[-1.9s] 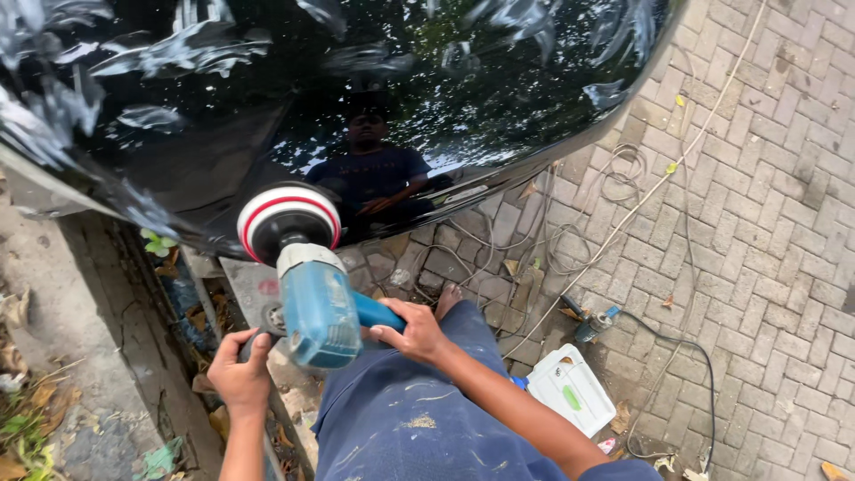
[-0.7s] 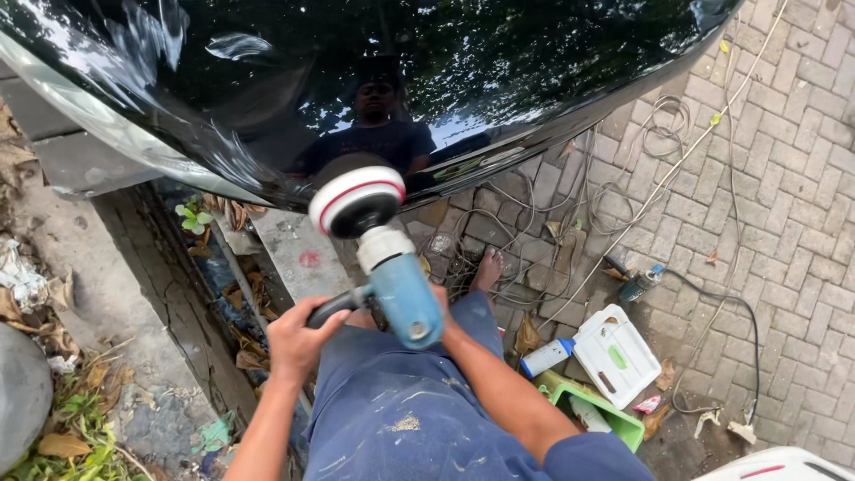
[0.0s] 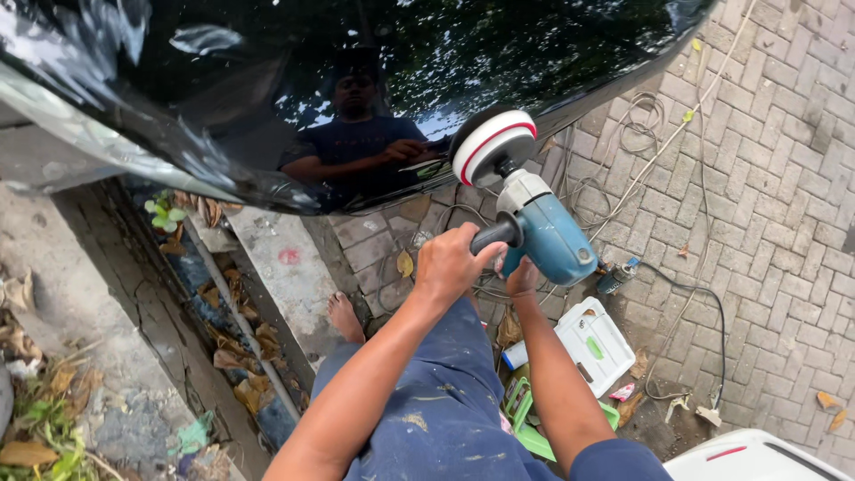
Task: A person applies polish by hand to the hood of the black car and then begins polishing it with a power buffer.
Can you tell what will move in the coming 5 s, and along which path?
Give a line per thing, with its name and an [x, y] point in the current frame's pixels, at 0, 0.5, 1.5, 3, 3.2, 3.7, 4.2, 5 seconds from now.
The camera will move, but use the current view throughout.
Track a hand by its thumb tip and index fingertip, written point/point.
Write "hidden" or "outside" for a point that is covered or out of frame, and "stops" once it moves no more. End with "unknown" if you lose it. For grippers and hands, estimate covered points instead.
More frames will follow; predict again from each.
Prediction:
blue power buffer with red and white pad: [529, 207] [315, 273] [261, 278] [322, 253] [378, 252] [144, 161] [435, 60] [42, 50]
left hand: [500, 256]/[474, 241] [268, 328]/[252, 313] [208, 321]/[195, 305] [259, 297]/[250, 307] [325, 303]/[304, 301] [76, 222]/[60, 235] [362, 69]/[319, 71] outside
right hand: [513, 249]/[511, 239] [339, 310]/[342, 299] [282, 299]/[277, 293] [350, 304]/[348, 281] [341, 302]/[339, 287] [200, 264]/[214, 216] [462, 190]/[456, 171] [179, 211]/[155, 142]

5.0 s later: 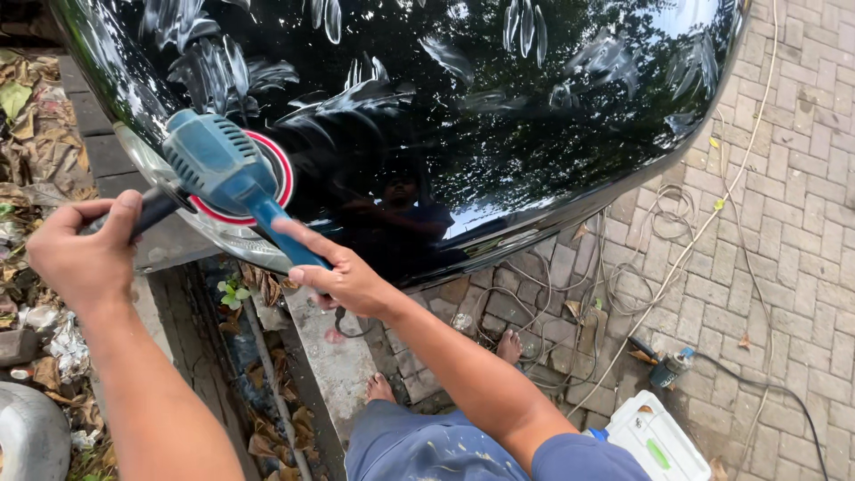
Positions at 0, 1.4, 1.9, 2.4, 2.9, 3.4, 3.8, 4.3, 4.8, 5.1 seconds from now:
blue power buffer with red and white pad: [227, 171] [449, 112] [342, 119] [557, 78] [480, 109] [204, 116] [505, 5] [558, 16] [191, 117] [218, 36]
right hand: [296, 276]/[285, 228] [463, 231]/[474, 202] [383, 232]/[387, 209] [585, 191]/[589, 177] [522, 223]/[520, 209] [302, 212]/[286, 198] [534, 128]/[529, 110] [572, 143]/[572, 129] [275, 203]/[260, 197] [302, 136]/[284, 124]

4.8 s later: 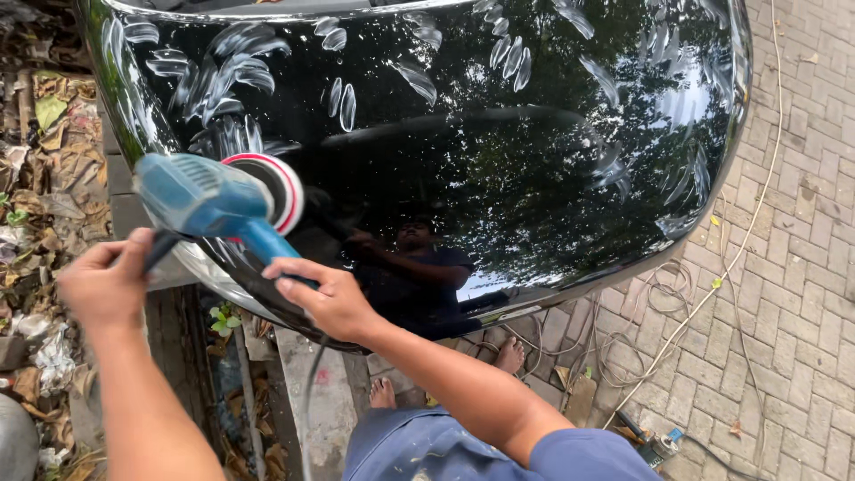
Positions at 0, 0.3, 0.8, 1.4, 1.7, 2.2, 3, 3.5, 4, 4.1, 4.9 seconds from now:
blue power buffer with red and white pad: [220, 200] [257, 135] [559, 88] [348, 79] [188, 111] [445, 25] [288, 11] [198, 13] outside outside outside
left hand: [149, 229]/[145, 241] [185, 164]/[182, 183] [506, 59]/[473, 79] [275, 84]/[259, 111] [115, 129]/[113, 167] [371, 23]/[347, 60] [216, 25]/[209, 61] [118, 39]/[117, 78] outside outside [144, 19]/[143, 44]
right hand: [285, 291]/[272, 284] [319, 236]/[304, 224] [579, 183]/[580, 166] [393, 176]/[383, 159] [266, 185]/[247, 176] [486, 118]/[479, 101] [344, 103]/[332, 85] [267, 94]/[249, 83] [549, 63]/[549, 47] [586, 61]/[587, 43] [289, 61]/[274, 40]

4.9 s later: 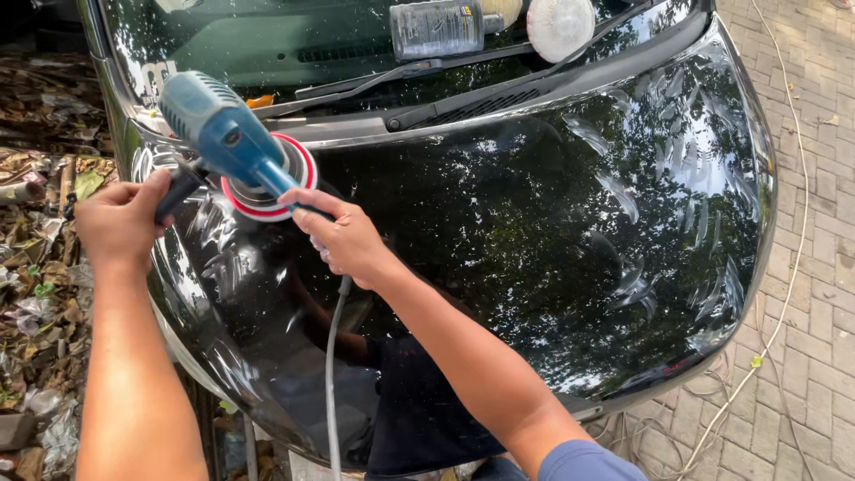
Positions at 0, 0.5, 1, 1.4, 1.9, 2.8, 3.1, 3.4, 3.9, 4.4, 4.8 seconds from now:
blue power buffer with red and white pad: [238, 147] [504, 102] [369, 118] [171, 132] [45, 112] [313, 154] [349, 194] [205, 179] [154, 200] [364, 367] [415, 442]
left hand: [172, 173]/[170, 192] [443, 113]/[429, 122] [311, 157]/[318, 149] [127, 191]/[138, 181] [1, 170]/[26, 176] [259, 208]/[266, 204] [290, 249]/[294, 237] [167, 244]/[176, 238] [113, 252]/[128, 258] [301, 424]/[305, 410] outside
right hand: [305, 220]/[292, 202] [560, 184]/[552, 161] [459, 163]/[449, 147] [261, 154]/[253, 142] [113, 124]/[94, 121] [410, 213]/[396, 199] [450, 252]/[433, 237] [306, 219]/[293, 211] [248, 234]/[238, 223] [460, 447]/[447, 422] outside

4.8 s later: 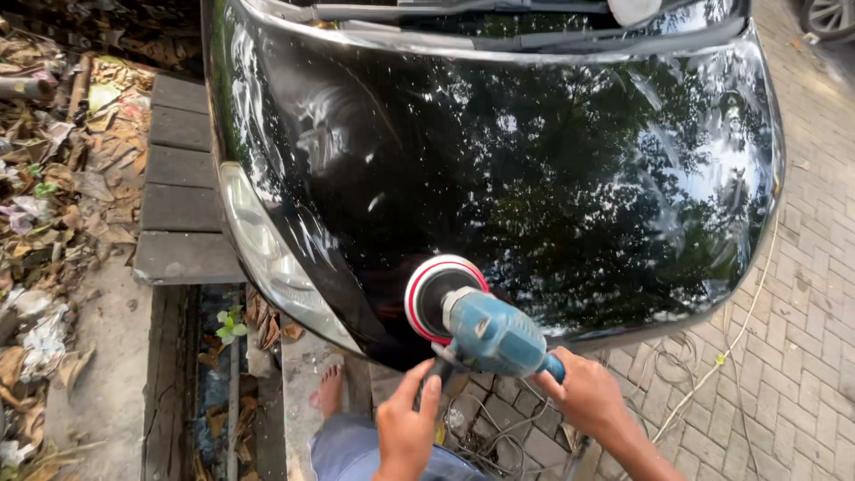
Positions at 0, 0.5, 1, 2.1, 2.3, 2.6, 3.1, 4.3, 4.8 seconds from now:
blue power buffer with red and white pad: [478, 323] [350, 160] outside [429, 322] [418, 290] [347, 163] outside [410, 311] [406, 255]
left hand: [434, 388]/[430, 372] [317, 229]/[334, 228] [209, 26]/[223, 22] [378, 394]/[379, 367] [368, 369]/[370, 335] [297, 228]/[306, 206] [196, 35]/[210, 19] [359, 381]/[363, 360] [360, 324]/[363, 304]
right hand: [532, 377]/[554, 387] [404, 182]/[451, 195] [309, 4]/[367, 46] [475, 370]/[509, 382] [473, 334]/[504, 351] [405, 197]/[448, 224] [313, 32]/[362, 75] [465, 359]/[501, 366] [462, 296]/[501, 311]

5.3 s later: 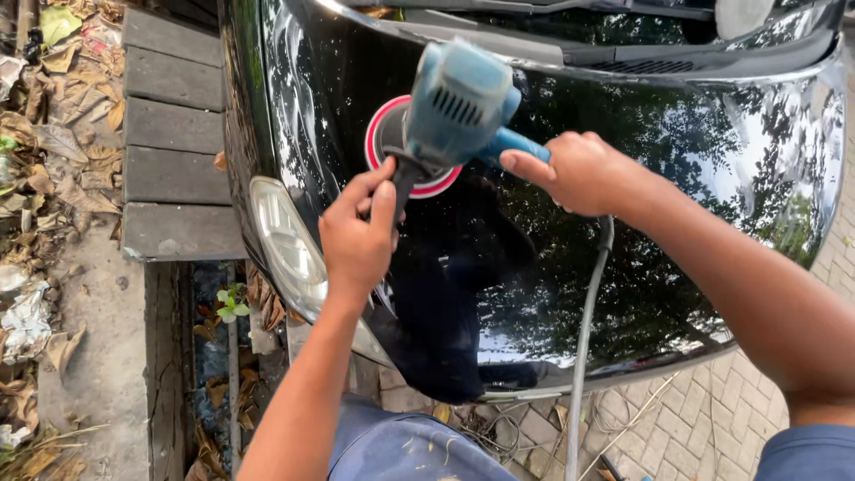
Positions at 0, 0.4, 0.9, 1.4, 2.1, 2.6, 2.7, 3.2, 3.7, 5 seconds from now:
blue power buffer with red and white pad: [446, 120] [422, 48] [520, 279] [559, 413] [533, 121] [591, 147] [615, 205] [601, 401] [634, 336] [691, 336]
left hand: [390, 193]/[394, 168] [354, 95]/[364, 69] [458, 341]/[464, 317] outside/[523, 462] [468, 182]/[477, 160] [510, 189]/[523, 169] [536, 241]/[550, 220] [557, 454]/[572, 434] [584, 391]/[592, 369] [649, 362]/[662, 351]
right hand: [508, 162]/[556, 201] [483, 80]/[537, 135] [568, 330]/[604, 344] outside/[605, 476] [578, 178]/[613, 220] [623, 207]/[647, 263] [635, 267]/[661, 324] [604, 469]/outside [665, 401]/[660, 424] [683, 394]/[684, 433]

